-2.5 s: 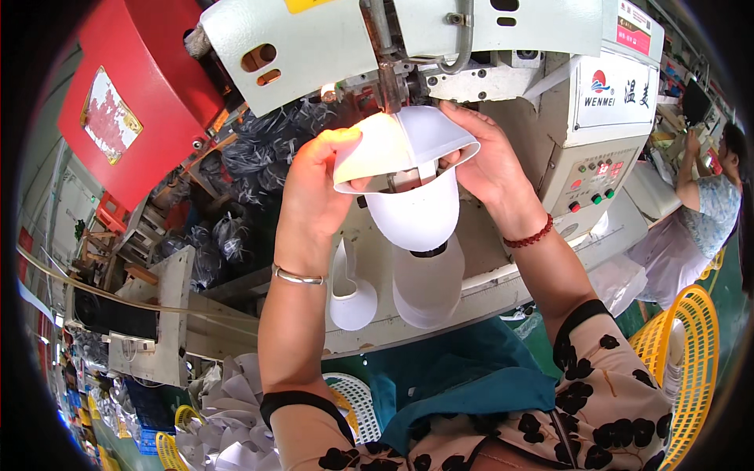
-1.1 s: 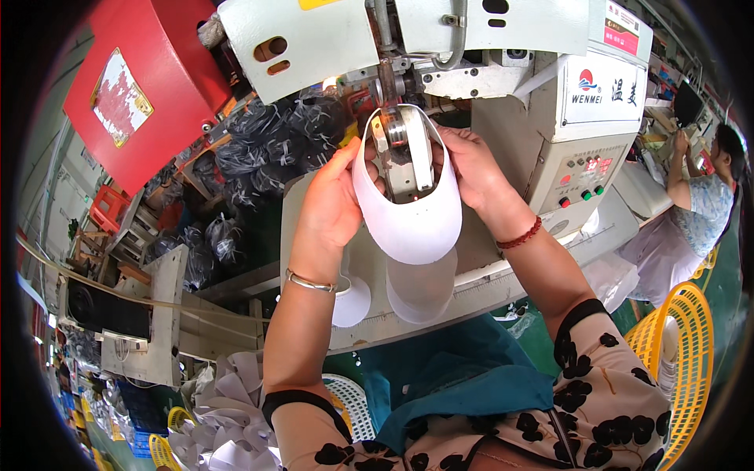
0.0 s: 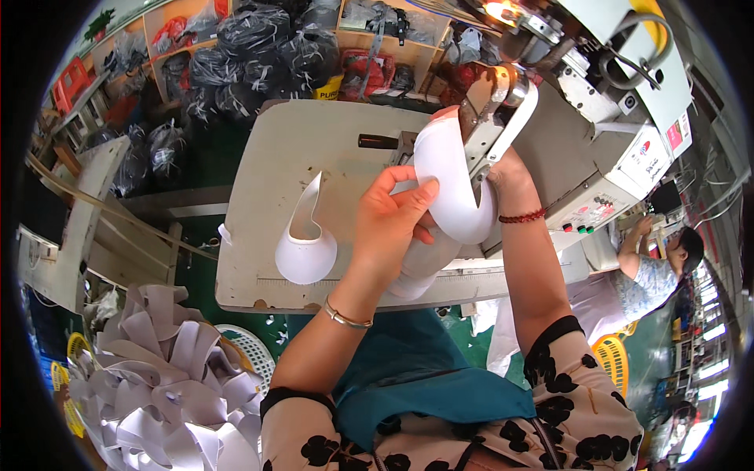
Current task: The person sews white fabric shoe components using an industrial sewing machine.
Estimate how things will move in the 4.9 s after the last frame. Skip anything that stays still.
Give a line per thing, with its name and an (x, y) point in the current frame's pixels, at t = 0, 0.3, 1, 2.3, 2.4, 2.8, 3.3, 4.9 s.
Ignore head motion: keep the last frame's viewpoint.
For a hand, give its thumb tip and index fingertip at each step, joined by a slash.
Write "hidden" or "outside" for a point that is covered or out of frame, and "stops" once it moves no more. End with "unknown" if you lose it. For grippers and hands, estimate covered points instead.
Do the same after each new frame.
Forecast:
white fabric shoe upper: (450, 188) (443, 189) (417, 227) hidden hidden hidden (467, 243) (467, 243)
white fabric shoe upper: (305, 245) (305, 245) (305, 245) (483, 279) (488, 268) (515, 210) (491, 139) (456, 167)
left hand: (434, 182)/(427, 178) (426, 174)/(415, 162) (360, 175)/(349, 168) (479, 237)/(471, 206) (487, 226)/(484, 191) (532, 208)/(492, 147) (465, 69)/(467, 81) (435, 53)/(452, 74)
right hand: (452, 126)/(438, 118) (460, 129)/(448, 120) (468, 191)/(461, 184) (512, 210)/(484, 217) (515, 200)/(486, 210) (547, 152)/(511, 157) (534, 99)/(518, 98) (510, 94)/(493, 96)

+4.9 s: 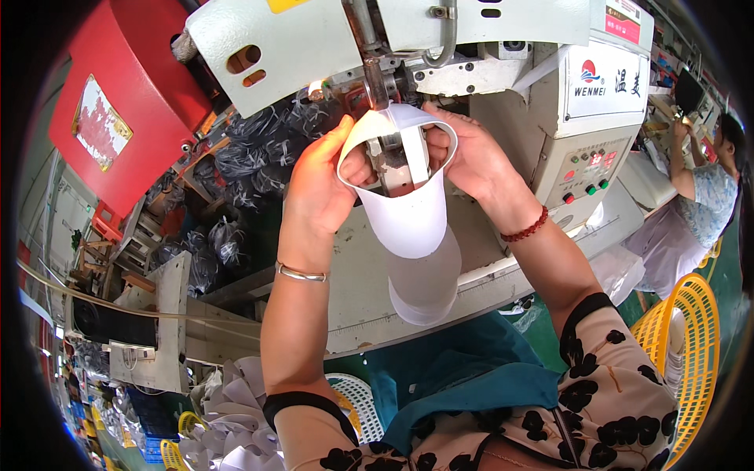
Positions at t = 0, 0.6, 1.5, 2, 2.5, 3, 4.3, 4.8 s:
white fabric shoe upper: (404, 206) (415, 216) (421, 235) (410, 269) stops
white fabric shoe upper: hidden hidden hidden hidden hidden (277, 451) (413, 345) (552, 236)
white fabric shoe upper: hidden hidden hidden hidden hidden hidden (297, 386) (316, 331)
left hand: (340, 119)/(360, 130) (353, 156)/(372, 149) (390, 254)/(389, 233) (251, 450)/(245, 463) (259, 458)/(255, 462) (259, 458)/(255, 459) (390, 356)/(365, 319) (276, 275)/(295, 276)
right hand: (432, 104)/(418, 115) (423, 133)/(413, 147) (459, 174)/(451, 163) (493, 271)/(488, 265) (430, 337)/(423, 336) (310, 445)/(281, 418) (441, 334)/(414, 306) (604, 307)/(597, 298)

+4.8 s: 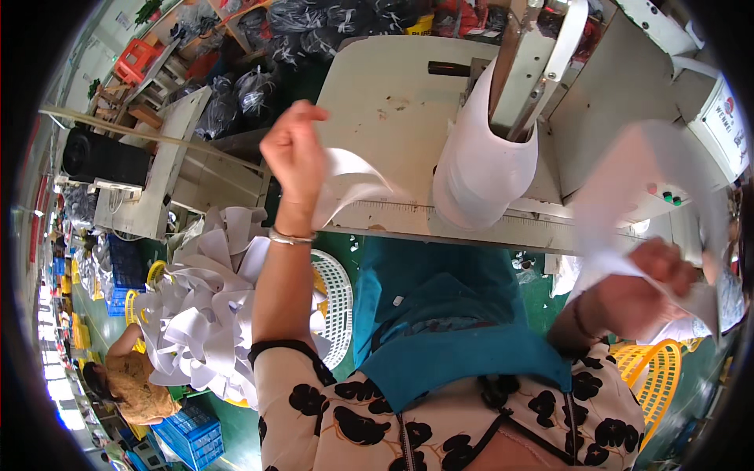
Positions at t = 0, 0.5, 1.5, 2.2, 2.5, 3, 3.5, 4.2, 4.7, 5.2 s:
white fabric shoe upper: (642, 212) (509, 205) (529, 62) (514, 79) (516, 81) (511, 94) (502, 110) (495, 150) stops
white fabric shoe upper: (348, 186) (415, 135) (415, 135) (415, 135) (415, 135) (415, 135) (415, 135) (415, 135) (415, 135) (412, 129)
left hand: (319, 106)/(340, 118) (398, 119)/(403, 122) outside outside outside outside (474, 0)/(494, 11) (468, 68)/(481, 72) (421, 107)/(421, 98) (390, 133)/(392, 125)
right hand: (656, 314)/(650, 300) (561, 210)/(560, 188) (605, 36)/(593, 34) (594, 32)/(583, 28) (592, 32)/(578, 23) (584, 32)/(573, 36) (571, 45)/(551, 50) (552, 79)/(533, 81) (544, 122)/(540, 117) (538, 211)/(541, 189)

